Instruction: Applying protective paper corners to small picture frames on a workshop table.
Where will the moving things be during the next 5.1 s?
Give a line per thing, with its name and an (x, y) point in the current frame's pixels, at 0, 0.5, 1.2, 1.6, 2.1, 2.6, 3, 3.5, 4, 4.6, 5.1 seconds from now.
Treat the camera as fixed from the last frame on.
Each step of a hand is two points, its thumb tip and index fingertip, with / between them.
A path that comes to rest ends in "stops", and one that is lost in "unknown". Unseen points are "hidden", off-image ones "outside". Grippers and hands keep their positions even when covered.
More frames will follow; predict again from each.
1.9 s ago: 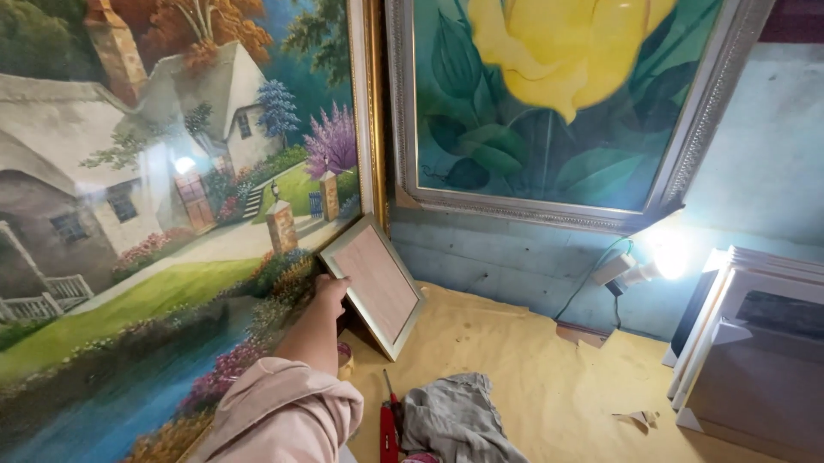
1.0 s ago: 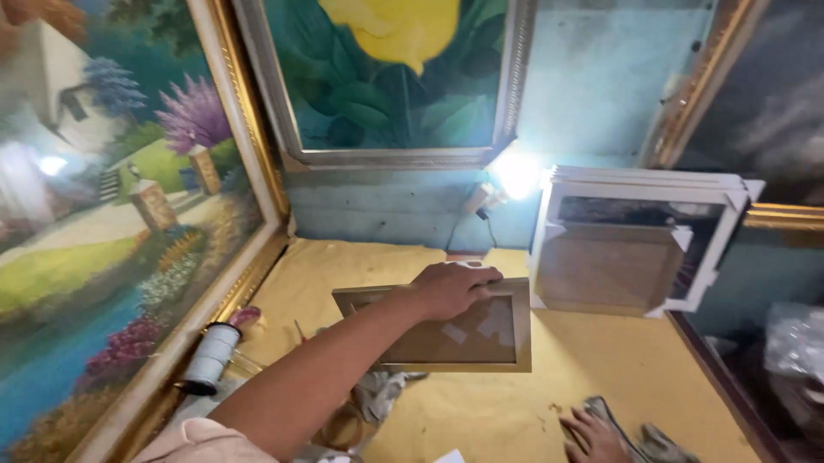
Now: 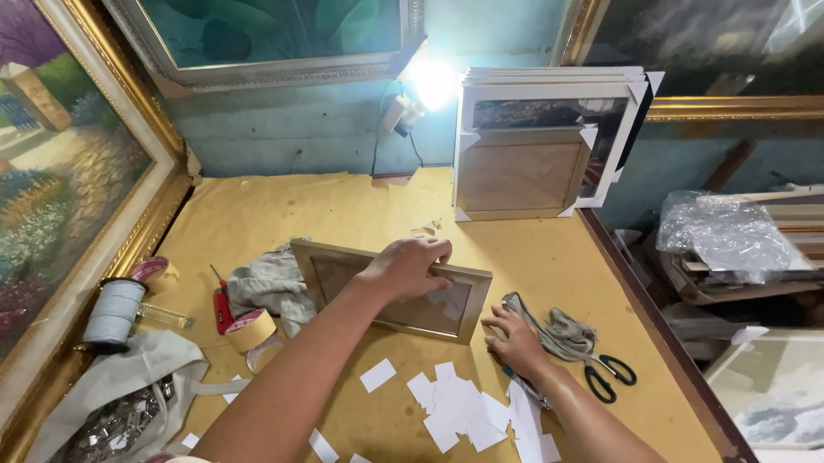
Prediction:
small gold picture frame: (390, 291) (384, 288) (385, 287) (387, 287) (388, 285) (386, 284) (387, 283) (382, 284) (384, 289) (382, 295) (377, 312)
metal stapler with blue tips: (527, 387) (527, 387) (527, 387) (527, 387) (527, 387) (527, 387) (527, 387) (527, 387) (523, 374) (544, 343) (552, 371)
white paper corner piece: hidden hidden (474, 353) (502, 289) (485, 279) (484, 276) (481, 273) (479, 276) (480, 279) (480, 290) (480, 319)
left hand: (443, 284)/(445, 258) (441, 280)/(435, 255) (460, 288)/(437, 267) (464, 298)/(460, 274) (483, 291)/(474, 274) (481, 278)/(467, 273) (485, 281)/(459, 273) (482, 280)/(474, 268) (486, 287)/(480, 280) (484, 298)/(476, 287) (487, 333)/(480, 316)
right hand: (487, 338)/(481, 322) (468, 344)/(475, 344) (472, 340)/(471, 340) (508, 298)/(512, 292) (488, 287)/(493, 291) (485, 285)/(504, 285) (471, 315)/(497, 282) (482, 282)/(478, 278) (497, 349)/(503, 338) (534, 313)/(527, 309) (528, 306)/(516, 330)

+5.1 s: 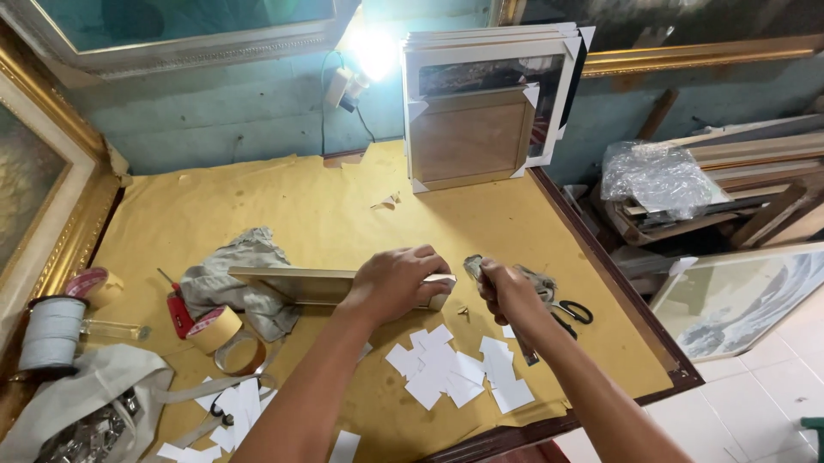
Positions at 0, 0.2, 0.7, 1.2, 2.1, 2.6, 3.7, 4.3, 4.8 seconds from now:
small gold picture frame: (340, 288) (340, 304) (342, 331) (341, 330) (340, 310) (347, 282) (353, 259) (352, 265) (344, 277)
metal stapler with blue tips: (507, 313) (499, 303) (492, 348) (494, 345) (491, 336) (489, 276) (467, 246) (490, 268) (466, 261)
white paper corner piece: (442, 280) (443, 304) (446, 351) (444, 348) (438, 319) (443, 275) (444, 240) (446, 253) (444, 283)
left hand: (450, 292)/(441, 278) (451, 315)/(443, 300) (436, 356)/(446, 344) (434, 355)/(445, 340) (446, 330)/(442, 312) (446, 278)/(430, 270) (442, 245)/(434, 226) (441, 253)/(445, 244) (441, 285)/(439, 270)
right hand: (485, 262)/(477, 286) (484, 282)/(484, 313) (458, 361)/(451, 319) (457, 355)/(453, 319) (476, 305)/(471, 317) (458, 275)/(455, 264) (439, 249)/(441, 233) (473, 242)/(458, 240) (444, 289)/(437, 247)

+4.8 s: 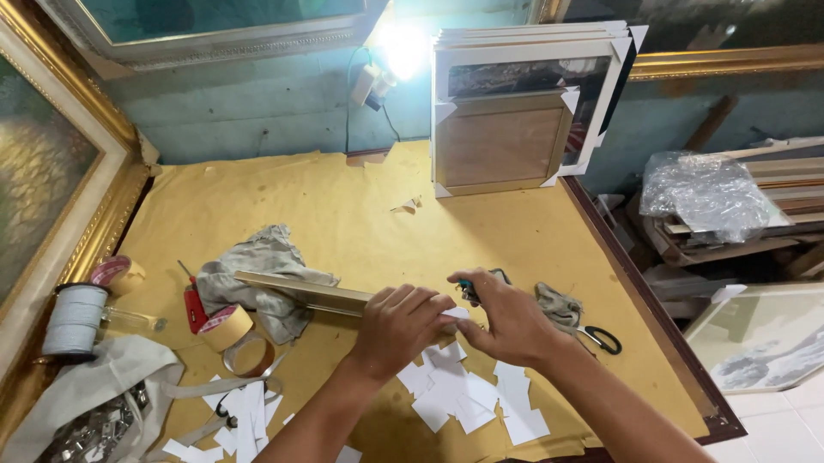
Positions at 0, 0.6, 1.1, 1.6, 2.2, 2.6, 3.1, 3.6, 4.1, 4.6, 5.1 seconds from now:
small gold picture frame: (348, 300) (347, 308) (348, 306) (347, 303) (404, 269) (396, 249) (409, 270) (410, 269) (419, 263) (422, 259) (425, 255)
metal stapler with blue tips: (482, 297) (488, 311) (487, 308) (491, 316) (528, 304) (555, 317) (541, 380) (565, 340) (527, 276) (536, 264) (535, 262)
white paper corner piece: (456, 314) (455, 325) (455, 325) (454, 318) (515, 271) (506, 305) (468, 325) (469, 324) (483, 323) (491, 315) (491, 311)
white paper corner piece: hidden hidden hidden hidden (508, 381) (508, 381) (509, 382) (529, 318) (507, 227) (516, 222) (509, 215)
left hand: (452, 316)/(452, 300) (452, 331)/(447, 314) (454, 330)/(445, 314) (451, 323)/(445, 310) (352, 238)/(294, 210) (433, 229)/(388, 217) (459, 258)/(442, 222) (462, 252)/(445, 208) (498, 253)/(490, 222) (505, 219)/(503, 208) (512, 221)/(493, 211)
right hand: (456, 319)/(452, 272) (457, 333)/(445, 299) (453, 328)/(444, 306) (452, 326)/(452, 303) (527, 264)/(521, 267) (533, 322)/(534, 309) (498, 401)/(520, 369) (535, 304)/(532, 300) (522, 237)/(534, 242) (520, 238)/(523, 243) (516, 235)/(522, 241)

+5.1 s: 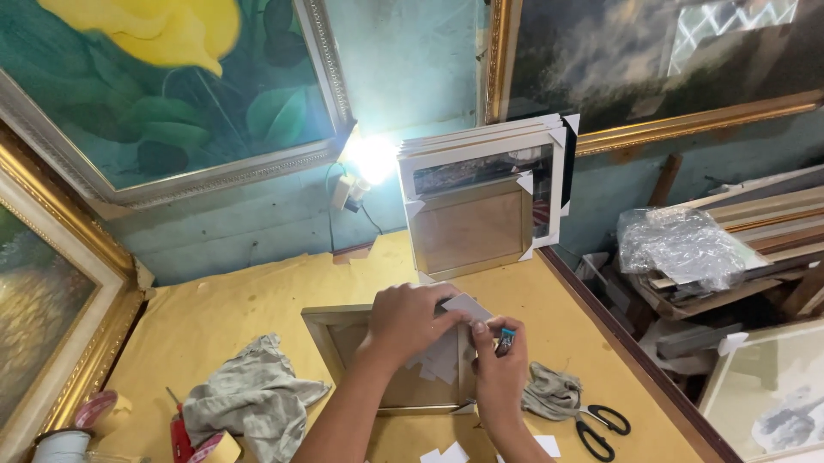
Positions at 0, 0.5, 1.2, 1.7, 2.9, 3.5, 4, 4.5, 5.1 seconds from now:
small gold picture frame: (394, 358) (389, 359) (382, 385) (379, 439) outside (363, 443) (371, 409) (377, 394) (361, 411)
metal stapler with blue tips: (502, 349) (478, 358) (514, 417) outside outside (516, 421) (510, 366) (481, 375) (510, 391)
white paper corner piece: (466, 309) (460, 306) (466, 349) (478, 439) outside (452, 461) (451, 388) (455, 365) (446, 406)
left hand: (471, 314)/(454, 304) (465, 313)/(449, 311) (472, 353)/(473, 339) (481, 449)/(476, 427) outside (449, 442)/(448, 438) (451, 378)/(442, 378) (451, 365)/(440, 325) (450, 405)/(435, 396)
right hand: (479, 324)/(488, 328) (463, 345)/(480, 309) (492, 369)/(487, 365) (523, 413)/(498, 414) outside (507, 405)/(499, 430) (477, 378)/(473, 368) (462, 374)/(453, 343) (486, 348)/(492, 384)

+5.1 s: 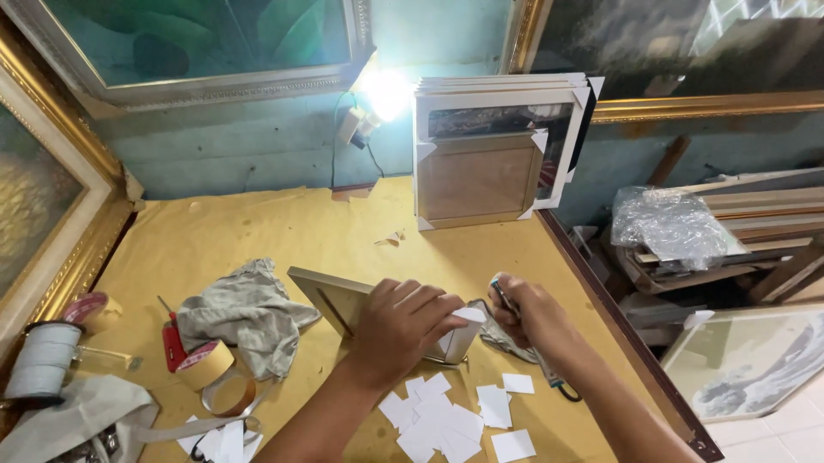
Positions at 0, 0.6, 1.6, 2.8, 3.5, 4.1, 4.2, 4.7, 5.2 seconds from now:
small gold picture frame: (384, 316) (362, 350) (433, 282) (397, 318) (394, 314) (383, 349) (382, 363) (383, 389) (381, 383)
metal stapler with blue tips: (519, 318) (466, 355) (557, 301) (520, 342) (508, 331) (543, 407) (546, 407) (512, 406) (511, 404)
white paper corner piece: (471, 315) (453, 375) (534, 275) hidden hidden hidden hidden hidden hidden
white paper corner piece: hidden hidden (494, 403) (492, 304) (491, 295) (495, 360) (496, 378) (492, 425) (493, 411)
left hand: (470, 319)/(455, 310) (451, 384)/(435, 366) (407, 265)/(369, 263) (490, 317)/(481, 294) (491, 302)/(479, 293) (496, 371)/(499, 355) (494, 382)/(496, 372) (477, 426)/(494, 410) (493, 415)/(488, 399)
right hand: (502, 278)/(503, 310) (449, 379)/(447, 342) (528, 293)/(540, 273) (499, 313)/(504, 315) (493, 319)/(498, 299) (528, 359)/(537, 372) (523, 372)/(532, 389) (503, 434)/(496, 385) (507, 421)/(488, 388)

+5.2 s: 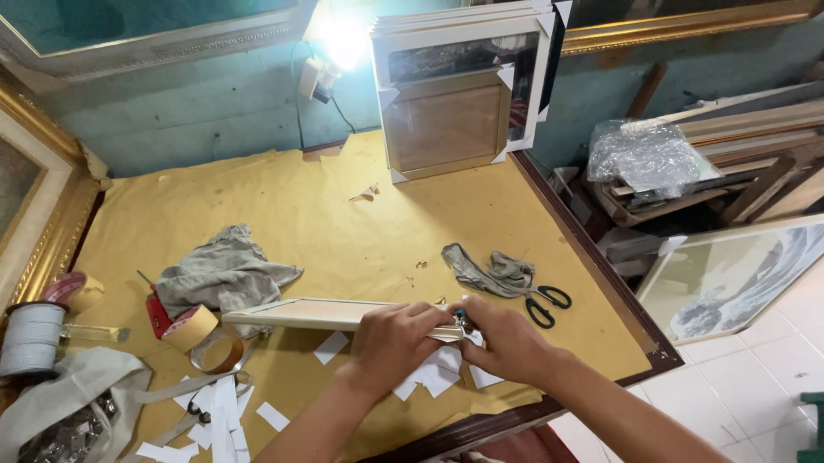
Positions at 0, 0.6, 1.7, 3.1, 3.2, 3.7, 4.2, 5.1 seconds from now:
small gold picture frame: (342, 318) (345, 273) (339, 304) (371, 261) (372, 235) (373, 250) (373, 240) (374, 231)
metal stapler with blue tips: (470, 327) (471, 279) (449, 299) (482, 280) (488, 284) (484, 306) (486, 279) (464, 240)
white paper corner piece: hidden hidden hidden hidden hidden (289, 214) (291, 199) (295, 185)
white paper corner piece: hidden hidden hidden (429, 323) (405, 312) hidden hidden hidden
white paper corner piece: (448, 332) (447, 263) (442, 317) (468, 238) (476, 237) hidden hidden hidden
white paper corner piece: hidden hidden hidden (462, 316) (462, 316) (467, 315) (473, 219) (449, 182)
left hand: (451, 337)/(446, 323) (442, 269)/(436, 264) (437, 322)/(432, 302) (307, 224)/(286, 218) (324, 194)/(288, 205) (429, 239)/(410, 209) (448, 240)/(443, 204) (451, 195)/(435, 190)
right hand: (467, 342)/(448, 315) (453, 281)/(449, 260) (446, 329)/(432, 292) (481, 237)/(473, 234) (489, 238)/(481, 232) (467, 329)/(471, 298) (479, 234)/(488, 237) (450, 229)/(476, 195)

